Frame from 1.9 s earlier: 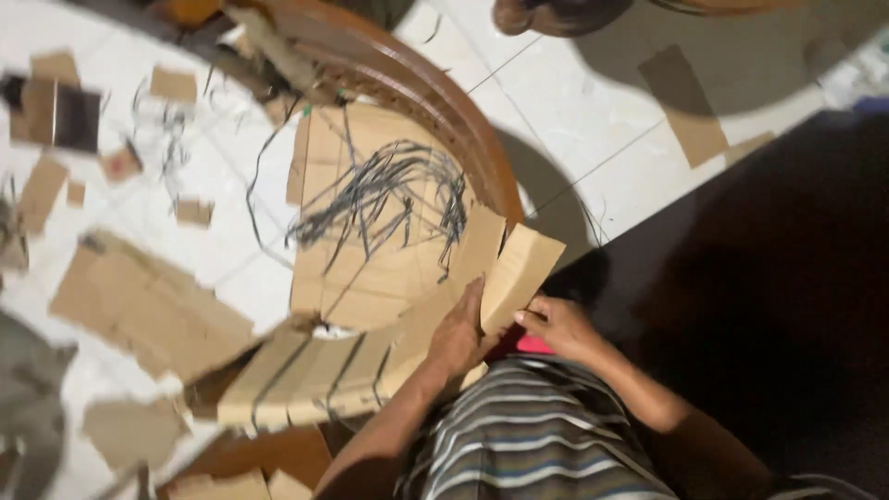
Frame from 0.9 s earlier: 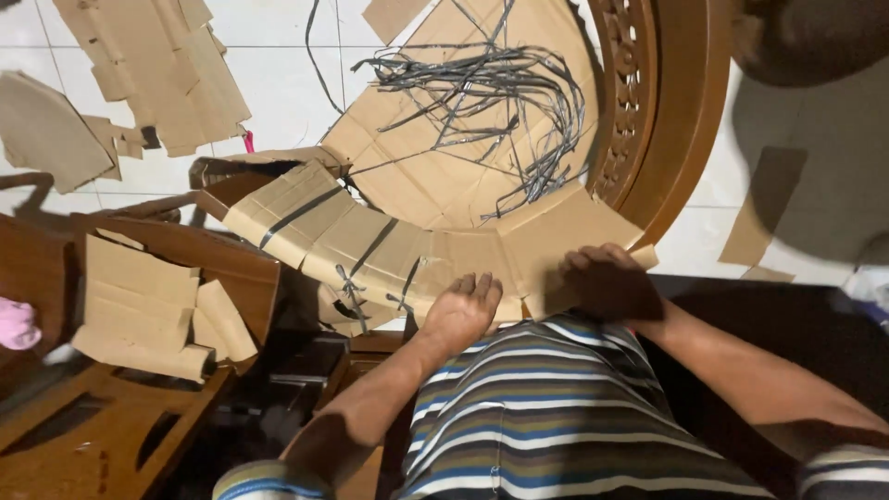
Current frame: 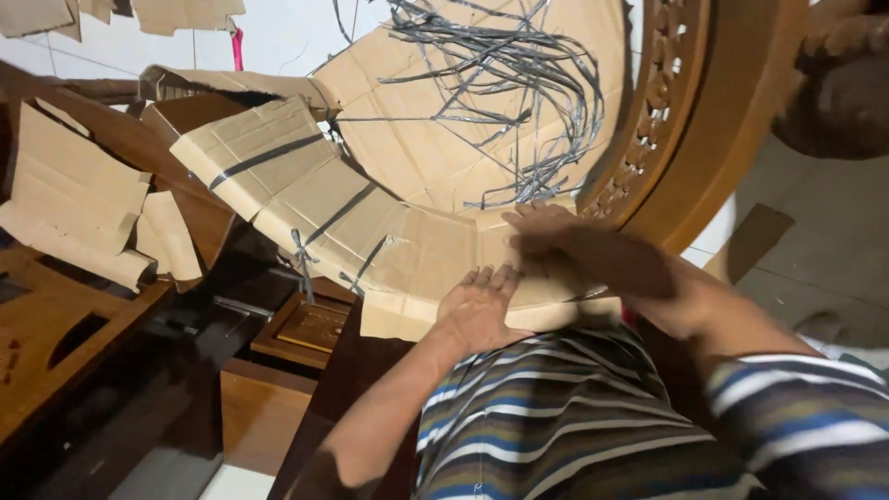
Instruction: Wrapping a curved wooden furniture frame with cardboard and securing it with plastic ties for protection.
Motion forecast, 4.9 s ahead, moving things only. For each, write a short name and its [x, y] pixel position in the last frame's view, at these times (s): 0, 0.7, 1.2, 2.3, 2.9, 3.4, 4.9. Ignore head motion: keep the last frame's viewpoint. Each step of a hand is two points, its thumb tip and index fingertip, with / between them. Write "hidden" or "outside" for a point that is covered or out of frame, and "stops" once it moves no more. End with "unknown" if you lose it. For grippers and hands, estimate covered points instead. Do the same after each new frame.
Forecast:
folded brown cardboard sheet: [493, 271] [486, 269] [490, 260] [485, 266] [478, 268] [476, 258] [496, 290]
left hand: [533, 339]/[515, 274] [517, 317]/[524, 280] [494, 291]/[510, 273] [440, 304]/[447, 292] [447, 307]/[450, 294] [438, 301]/[445, 294] [455, 332]/[453, 288]
right hand: [509, 240]/[505, 216] [500, 231]/[502, 224] [412, 222]/[430, 230] [413, 210]/[441, 229] [468, 135]/[470, 139] [495, 65]/[487, 46] [510, 198]/[501, 202]

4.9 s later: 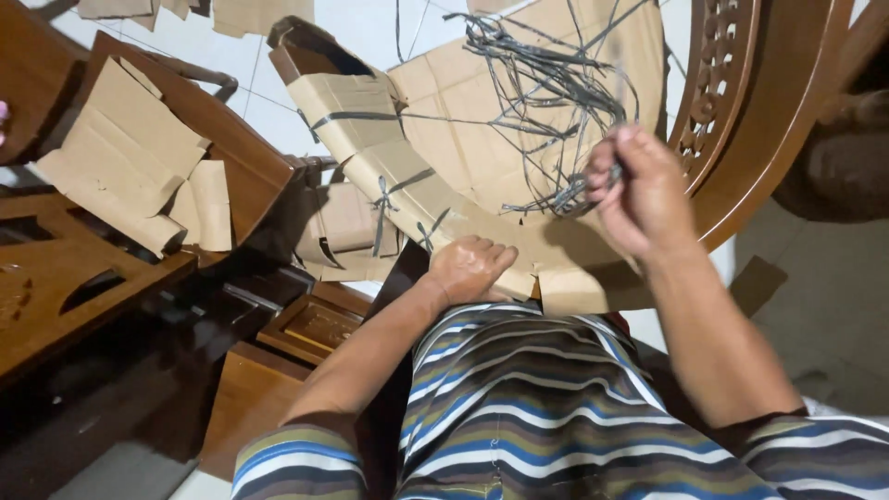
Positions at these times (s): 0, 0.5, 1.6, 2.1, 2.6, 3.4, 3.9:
folded brown cardboard sheet: [553, 261] [567, 258] [573, 258] [567, 259] [566, 260] [557, 257] [564, 256]
single gray plastic tie: [615, 164] [660, 289] [518, 271] [503, 272] [495, 265] [481, 304] [497, 239]
left hand: [506, 301]/[512, 255] [529, 298]/[519, 232] [517, 277]/[509, 270] [510, 272]/[501, 270] [488, 274]/[484, 268] [368, 390]/[360, 374] [501, 298]/[507, 247]
right hand: [621, 131]/[613, 133] outside [530, 243]/[526, 246] [511, 262]/[518, 257] [497, 287]/[498, 260] [497, 286]/[501, 266] [503, 269]/[505, 263]

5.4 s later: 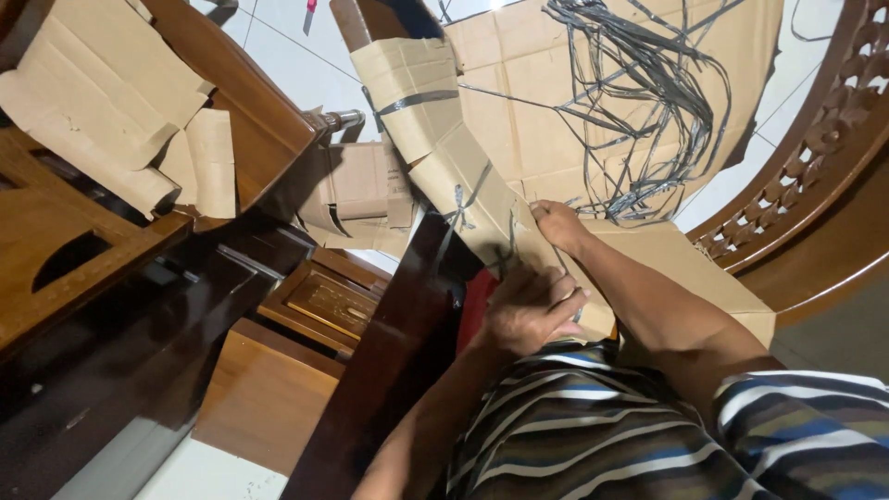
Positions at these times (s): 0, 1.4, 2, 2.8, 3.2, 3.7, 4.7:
folded brown cardboard sheet: [632, 271] [590, 300] [593, 299] [615, 369] [684, 359] [716, 388] [753, 419]
single gray plastic tie: [567, 275] hidden [557, 323] [562, 378] [567, 350] [567, 294] [571, 279]
left hand: [587, 330]/[581, 292] [490, 265]/[515, 260] [526, 294]/[531, 290] [555, 387]/[543, 384] [565, 340]/[567, 334] [573, 297]/[581, 283] [567, 322]/[584, 285]
right hand: [531, 206]/[525, 210] [543, 208]/[558, 225] [514, 214]/[524, 235] [542, 270]/[540, 255] [554, 319]/[551, 263] [584, 318]/[569, 276] [579, 300]/[572, 264]

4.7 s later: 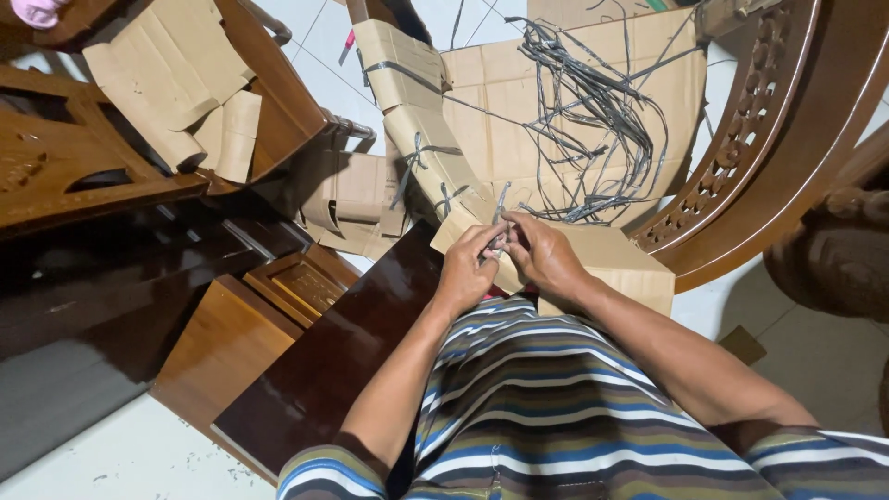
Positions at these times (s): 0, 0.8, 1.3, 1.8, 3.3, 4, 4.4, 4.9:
single gray plastic tie: [499, 222] [504, 224] [507, 226] [504, 213] [514, 227] [516, 225] [517, 237] [502, 242]
left hand: [492, 258]/[506, 223] [486, 252]/[502, 225] [495, 251]/[507, 227] [499, 257]/[502, 244] [504, 235]/[511, 239] [504, 231]/[510, 236] [495, 227]/[508, 233] [495, 219]/[507, 229]
right hand: [507, 246]/[502, 212] [515, 280]/[521, 270] [521, 242]/[520, 233] [475, 254]/[464, 240] [550, 174]/[539, 154] [539, 190]/[528, 205] [561, 184]/[547, 203] [512, 254]/[509, 233]

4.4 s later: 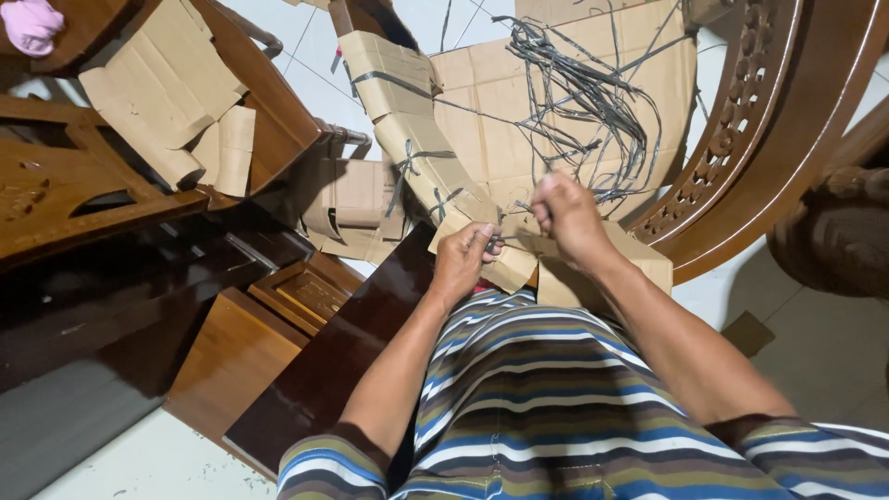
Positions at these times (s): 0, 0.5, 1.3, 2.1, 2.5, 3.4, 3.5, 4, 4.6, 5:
single gray plastic tie: [510, 236] [497, 241] [494, 262] [488, 249] [490, 276] [491, 263] [493, 258] [492, 253] stops
left hand: [488, 227]/[502, 232] [488, 220]/[500, 228] [444, 222]/[446, 209] [505, 269]/[500, 269] [472, 312]/[472, 314] [492, 271]/[497, 277] [486, 280]/[491, 290] [474, 272]/[481, 281] [455, 244]/[463, 272] [461, 202]/[468, 227]
right hand: [550, 181]/[537, 201] [507, 253]/[503, 232] [510, 258]/[512, 260] [503, 257]/[507, 266] [504, 257]/[511, 265] [498, 259]/[502, 257] [509, 253]/[510, 248] [511, 237]/[515, 239] [507, 235]/[518, 234] [530, 265]/[497, 249]

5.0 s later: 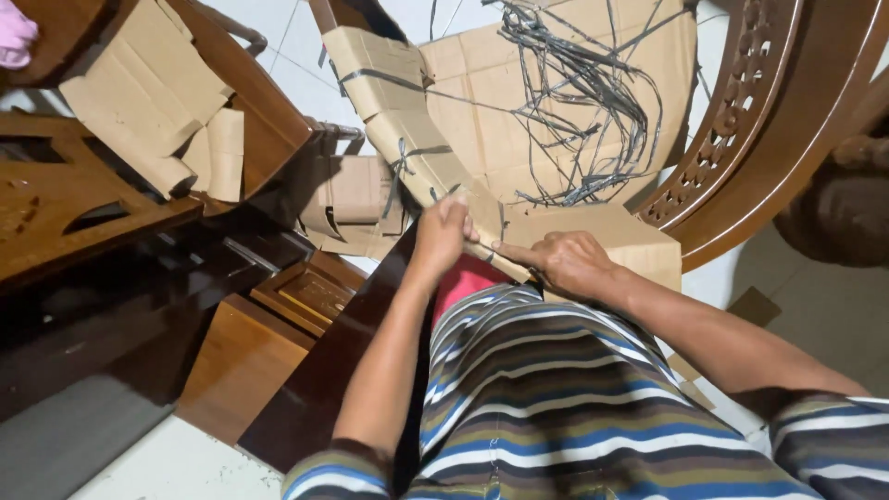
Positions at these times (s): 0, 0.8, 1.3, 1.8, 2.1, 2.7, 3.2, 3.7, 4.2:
single gray plastic tie: [492, 251] [493, 257] [485, 250] [512, 259] [523, 253] [515, 235] [514, 228] [496, 225] [494, 229]
left hand: [463, 201]/[471, 227] [495, 285]/[490, 266] [495, 239]/[505, 245] [428, 203]/[432, 195] [504, 267]/[506, 252] [510, 239]/[508, 234] [511, 247]/[500, 260] [504, 234]/[504, 256] [490, 223]/[498, 240]
right hand: [536, 262]/[501, 247] [532, 267]/[503, 250] [533, 268]/[504, 252] [534, 264]/[507, 252] [529, 273]/[533, 271] [540, 253]/[546, 258] [519, 199]/[520, 204] [511, 241]/[506, 223] [504, 240]/[501, 241]

